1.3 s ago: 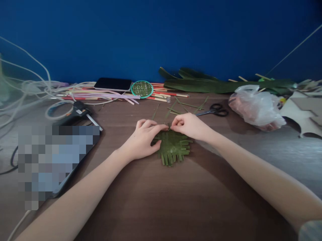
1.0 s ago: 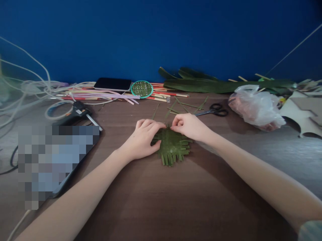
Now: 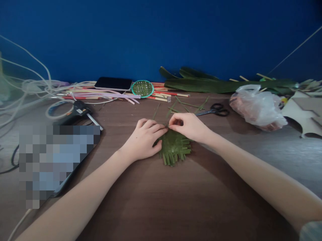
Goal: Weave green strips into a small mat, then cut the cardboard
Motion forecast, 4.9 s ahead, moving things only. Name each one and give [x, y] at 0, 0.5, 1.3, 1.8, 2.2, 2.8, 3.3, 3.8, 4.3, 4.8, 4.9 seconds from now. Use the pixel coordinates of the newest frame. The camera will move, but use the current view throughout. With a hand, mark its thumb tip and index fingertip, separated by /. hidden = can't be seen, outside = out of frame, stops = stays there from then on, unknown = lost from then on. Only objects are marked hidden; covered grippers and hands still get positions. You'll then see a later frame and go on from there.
left hand: [160, 139]/[168, 132] [161, 139]/[169, 132] [160, 139]/[164, 133] [162, 140]/[165, 130] [162, 141]/[166, 129] [162, 141]/[166, 130] [162, 140]/[159, 127] [162, 139]/[159, 130] stops
right hand: [171, 127]/[172, 129] [171, 126]/[171, 127] [174, 118]/[176, 123] [173, 126]/[179, 127] [172, 125]/[178, 128] [172, 126]/[179, 129] [172, 127]/[179, 129] [172, 128]/[179, 129] stops

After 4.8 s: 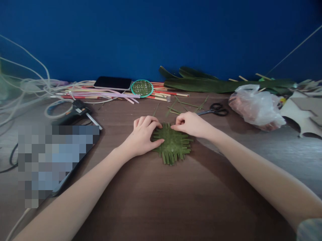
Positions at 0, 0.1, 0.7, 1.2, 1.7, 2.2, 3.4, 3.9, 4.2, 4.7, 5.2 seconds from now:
left hand: [161, 139]/[160, 129] [161, 139]/[160, 129] [162, 140]/[161, 131] [162, 139]/[164, 129] [160, 137]/[166, 126] [160, 137]/[167, 131] [159, 137]/[164, 131] [160, 138]/[165, 130] [159, 137]/[165, 130] [159, 137]/[165, 132] [160, 139]/[163, 132]
right hand: [172, 128]/[180, 131] [172, 127]/[180, 130] [172, 128]/[180, 133] [172, 127]/[180, 133] [173, 123]/[176, 126] [174, 125]/[175, 123] [177, 129]/[178, 124] [176, 129]/[177, 124] [170, 124]/[172, 127] stops

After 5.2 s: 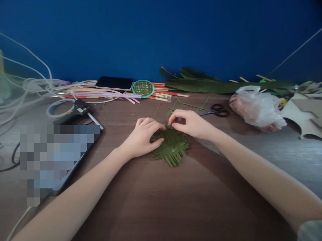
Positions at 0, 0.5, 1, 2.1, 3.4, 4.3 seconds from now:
right hand: [175, 125]/[170, 127] [176, 126]/[171, 128] [171, 125]/[169, 127] [169, 138]/[170, 127] [169, 126]/[170, 124] [175, 128]/[176, 125]

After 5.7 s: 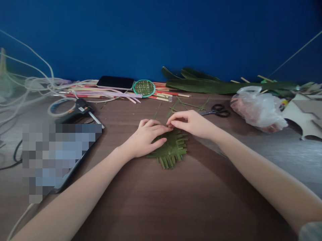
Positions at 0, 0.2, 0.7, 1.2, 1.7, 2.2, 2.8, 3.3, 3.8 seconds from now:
left hand: [165, 140]/[173, 130] [165, 139]/[172, 131] [165, 139]/[171, 129] [165, 138]/[170, 130] [164, 138]/[169, 130] stops
right hand: [172, 124]/[167, 127] [174, 122]/[170, 125] [175, 129]/[171, 130] [174, 134]/[172, 126] [174, 137]/[175, 128] [173, 131]/[173, 127] [174, 130]/[174, 128] stops

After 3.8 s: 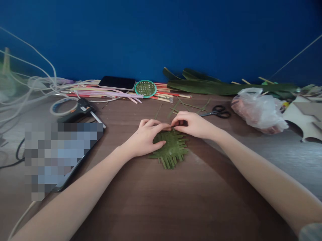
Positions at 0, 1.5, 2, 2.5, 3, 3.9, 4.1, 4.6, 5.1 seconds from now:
woven green leaf mat: [170, 147] [165, 141] stops
left hand: [164, 141]/[170, 128] [149, 123]/[151, 126] [153, 126]/[149, 130] stops
right hand: [176, 128]/[173, 129] [169, 136]/[173, 128] [169, 136]/[172, 126] [166, 140]/[164, 135] stops

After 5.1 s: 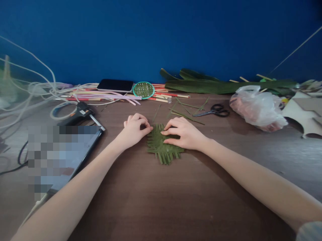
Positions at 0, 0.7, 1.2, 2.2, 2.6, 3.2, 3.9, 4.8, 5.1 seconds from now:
left hand: [151, 128]/[147, 132] [158, 133]/[154, 127] [157, 134]/[151, 129] [157, 134]/[151, 130] [157, 134]/[152, 129] [157, 134]/[153, 129] [157, 134]/[152, 127] [157, 134]/[153, 126] [157, 134]/[156, 127]
right hand: [164, 142]/[164, 137] [164, 138]/[168, 126] [165, 137]/[170, 128] [165, 138]/[174, 128] [165, 138]/[174, 128] [165, 137]/[174, 128] [165, 138]/[172, 127] [165, 137]/[171, 126] [165, 137]/[167, 127]

